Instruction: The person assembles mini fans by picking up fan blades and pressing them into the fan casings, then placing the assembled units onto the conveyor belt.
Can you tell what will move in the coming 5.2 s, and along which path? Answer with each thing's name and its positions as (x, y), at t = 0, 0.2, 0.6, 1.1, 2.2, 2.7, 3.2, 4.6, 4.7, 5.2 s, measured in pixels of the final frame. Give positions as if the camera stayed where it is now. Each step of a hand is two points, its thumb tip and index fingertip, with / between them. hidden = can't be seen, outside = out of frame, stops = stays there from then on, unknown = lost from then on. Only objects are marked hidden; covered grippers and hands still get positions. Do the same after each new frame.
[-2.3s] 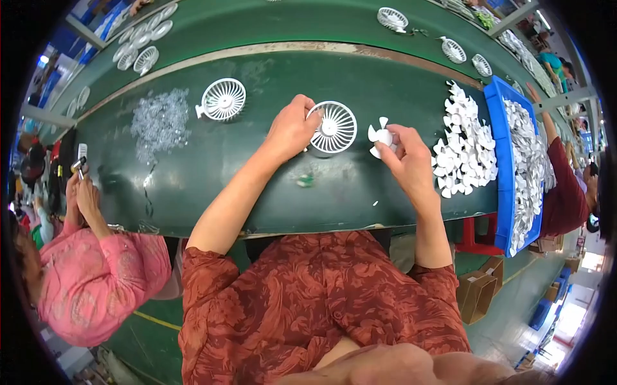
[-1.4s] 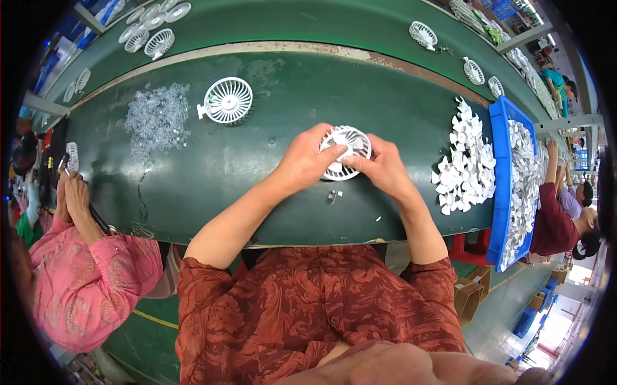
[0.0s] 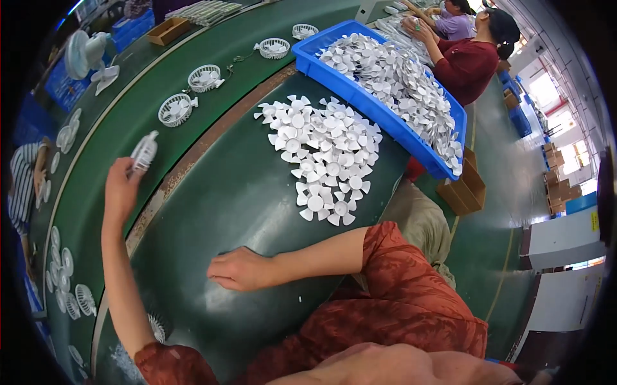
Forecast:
white fan casing: (144, 154) (178, 198) (208, 302) (221, 290) (218, 282) (224, 271) (222, 264) (219, 260) (215, 257) (218, 230)
white fan blade: hidden hidden hidden (291, 95) (250, 175) (230, 254) (224, 246) (218, 257) (215, 255) (218, 230)
left hand: (135, 171)/(132, 166) (162, 232)/(161, 218) (203, 326)/(203, 317) (199, 298)/(195, 294) (194, 306)/(202, 294) (208, 304)/(206, 291) (200, 301)/(197, 291) (200, 304)/(194, 293) (195, 304)/(190, 294) (201, 311)/(170, 298)
right hand: (219, 283)/(216, 278) (214, 284)/(211, 279) (224, 230)/(219, 225) (282, 116)/(294, 105) (232, 232)/(228, 210) (226, 309)/(210, 304) (219, 297)/(202, 280) (216, 302)/(197, 298) (210, 297)/(190, 287) (205, 272)/(204, 259)

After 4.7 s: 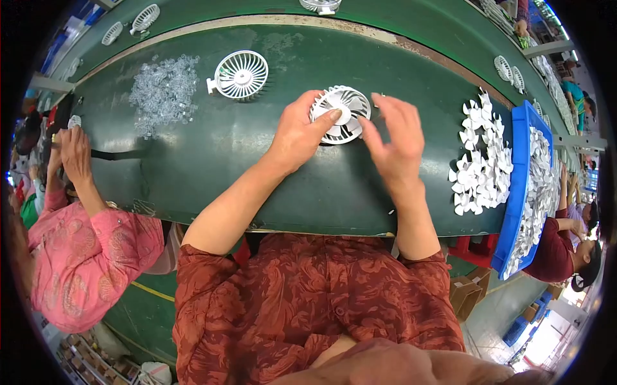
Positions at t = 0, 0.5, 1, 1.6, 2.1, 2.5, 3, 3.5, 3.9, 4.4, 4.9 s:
white fan casing: (340, 115) (357, 110) (525, 93) stops
white fan blade: (339, 114) (359, 106) (450, 33) (450, 33) (450, 33) hidden hidden hidden hidden hidden hidden
white fan casing: (320, 4) (320, 4) (320, 4) (360, 11) (382, 78) (358, 74) (353, 70) (359, 78) (364, 104) (361, 133) (366, 149)
white fan casing: outside outside outside (303, 14) (303, 92) stops
white fan blade: hidden hidden hidden (424, 126) (409, 120) (375, 127) (380, 134) (384, 141) (376, 158) (359, 131) (428, 134)
white fan blade: hidden hidden hidden (437, 108) (430, 124) stops
white fan blade: hidden hidden hidden (456, 88) (451, 78) (431, 107) stops
left hand: (337, 111)/(334, 102) (341, 120)/(326, 82) (285, 0)/outside (334, 14)/(339, 10) (351, 85)/(362, 69) (350, 83)/(352, 73) (388, 101)/(376, 86) (354, 59)/(348, 53) (356, 87)/(354, 92) (347, 106)/(358, 120) (361, 140)/(372, 142)
right hand: (361, 124)/(373, 99) (364, 109)/(371, 103) (464, 100)/(481, 91) (431, 123)/(433, 108) (437, 80)/(441, 72) (391, 123)/(393, 110) (396, 128)/(398, 124) (395, 147)/(400, 136) (379, 172)/(382, 155) (360, 149)/(369, 129) (422, 149)/(438, 133)

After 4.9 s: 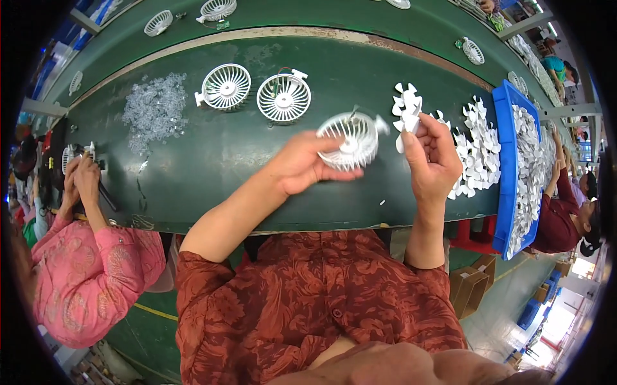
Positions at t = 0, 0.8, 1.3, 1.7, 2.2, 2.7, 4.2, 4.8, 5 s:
white fan casing: (348, 141) (351, 146) (353, 148) (488, 56) stops
white fan casing: (283, 97) (283, 97) (283, 97) (291, 95) (329, 111) (343, 136) (344, 127) stops
white fan blade: (410, 123) (353, 145) (355, 145) (387, 31) hidden hidden hidden hidden hidden
white fan blade: (406, 112) (406, 112) (406, 112) (406, 112) (401, 129) (396, 134) (341, 138) (338, 123) (341, 127)
left hand: (344, 135)/(356, 138) (351, 140)/(354, 135) (350, 146)/(343, 135) (297, 101)/(283, 77) (311, 118)/(312, 99) (317, 105)/(314, 117) (336, 113)/(342, 122) (338, 121)/(335, 117) (337, 125)/(333, 118)
right hand: (403, 136)/(417, 119) (352, 159)/(357, 139) (355, 154)/(357, 138) (416, 81)/(422, 73) (400, 135)/(405, 121) (391, 140)/(402, 127) (346, 153)/(353, 130) (345, 142)/(352, 117) (351, 135)/(362, 114)

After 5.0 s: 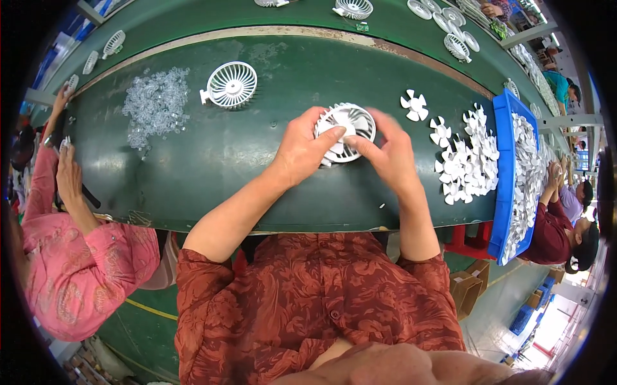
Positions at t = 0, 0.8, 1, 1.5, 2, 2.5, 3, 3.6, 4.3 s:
white fan casing: (345, 132) (462, 35) stops
white fan blade: (345, 130) (449, 25) (449, 25) (449, 25) hidden hidden hidden hidden hidden
white fan blade: (414, 105) (414, 108) (403, 110) (404, 115) (401, 118) (405, 150) (350, 146) (357, 153) (422, 21)
white fan casing: (354, 8) (354, 8) (354, 8) (369, 20) (343, 124) (364, 136) (350, 139) (356, 155) (464, 46)
white fan casing: (273, 1) (273, 1) outside (318, 16) (269, 104) (277, 107) (277, 107) (277, 107) (325, 154)
left hand: (341, 127)/(336, 121) (297, 35)/(299, 11) (295, 10)/outside (352, 21)/(353, 20) (305, 121)/(320, 111) (361, 113)/(351, 111) (343, 118)/(350, 129) (356, 151)/(349, 136) (322, 129)/(331, 111)
right hand: (354, 138)/(365, 117) (400, 123)/(405, 109) (389, 126)/(395, 115) (390, 129)/(395, 117) (396, 123)/(397, 108) (402, 152)/(409, 139) (357, 157)/(364, 136) (357, 157)/(367, 147) (427, 135)/(431, 125)

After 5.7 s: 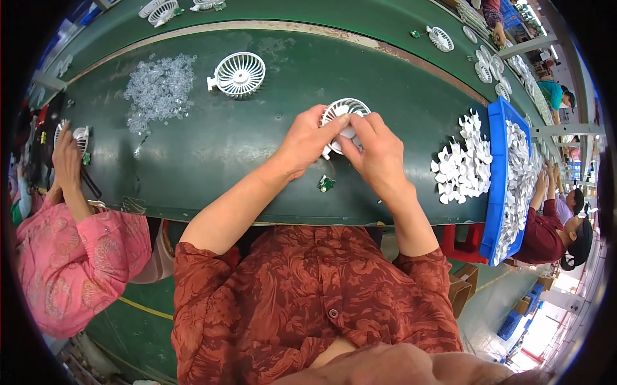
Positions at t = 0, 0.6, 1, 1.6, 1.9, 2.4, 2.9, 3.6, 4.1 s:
white fan casing: (239, 74) (239, 74) (247, 80) (314, 137) (326, 127) (334, 119) (341, 129) (351, 85) (445, 41)
white fan casing: (345, 125) (349, 139) (412, 23) stops
white fan blade: (346, 126) (351, 136) (401, 20) (401, 20) (401, 20) hidden hidden hidden hidden
white fan blade: hidden hidden hidden (422, 112) (388, 129) (387, 138) (344, 129) (353, 85) (424, 33)
left hand: (342, 112)/(345, 117) (347, 132)/(339, 121) (291, 98)/(283, 75) (310, 116)/(301, 111) (321, 107)/(312, 108) (328, 98)/(335, 112) (346, 119)/(344, 121) (321, 102)/(316, 91) (327, 114)/(329, 114)
right hand: (344, 141)/(349, 121) (350, 140)/(352, 133) (411, 120)/(421, 106) (427, 117)/(426, 112) (398, 125)/(402, 113) (391, 148)/(390, 132) (343, 143)/(347, 122) (359, 93)/(358, 93) (368, 123)/(366, 115)

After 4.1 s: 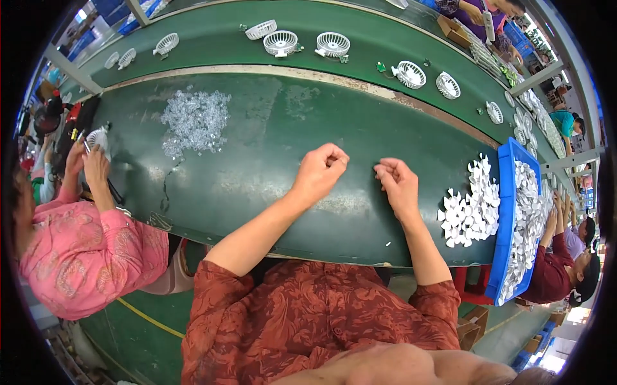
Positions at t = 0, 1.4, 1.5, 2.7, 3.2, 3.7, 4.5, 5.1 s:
white fan casing: (333, 44) (333, 44) (333, 44) (375, 154) (362, 178) (363, 184) (428, 97) (428, 97)
white fan casing: (281, 42) (281, 42) (281, 42) (281, 42) (281, 42) (281, 42) (315, 147) (341, 182)
white fan casing: (260, 30) (295, 33) (295, 35) (277, 114) stops
white fan blade: hidden hidden hidden (418, 200) (407, 183) (364, 183) (428, 97) (428, 97)
left hand: (345, 161)/(347, 161) (297, 60)/(299, 49) (294, 56)/(294, 47) (371, 133)/(361, 129) (358, 160)/(363, 173) (363, 181)/(361, 172) (335, 163)/(333, 149) (336, 164)/(332, 160)
right hand: (382, 170)/(381, 162) (382, 194)/(384, 187) (381, 194)/(384, 188) (425, 207)/(427, 194) (405, 195)/(415, 181) (365, 197)/(374, 177) (437, 152)/(442, 144) (436, 188)/(439, 178)

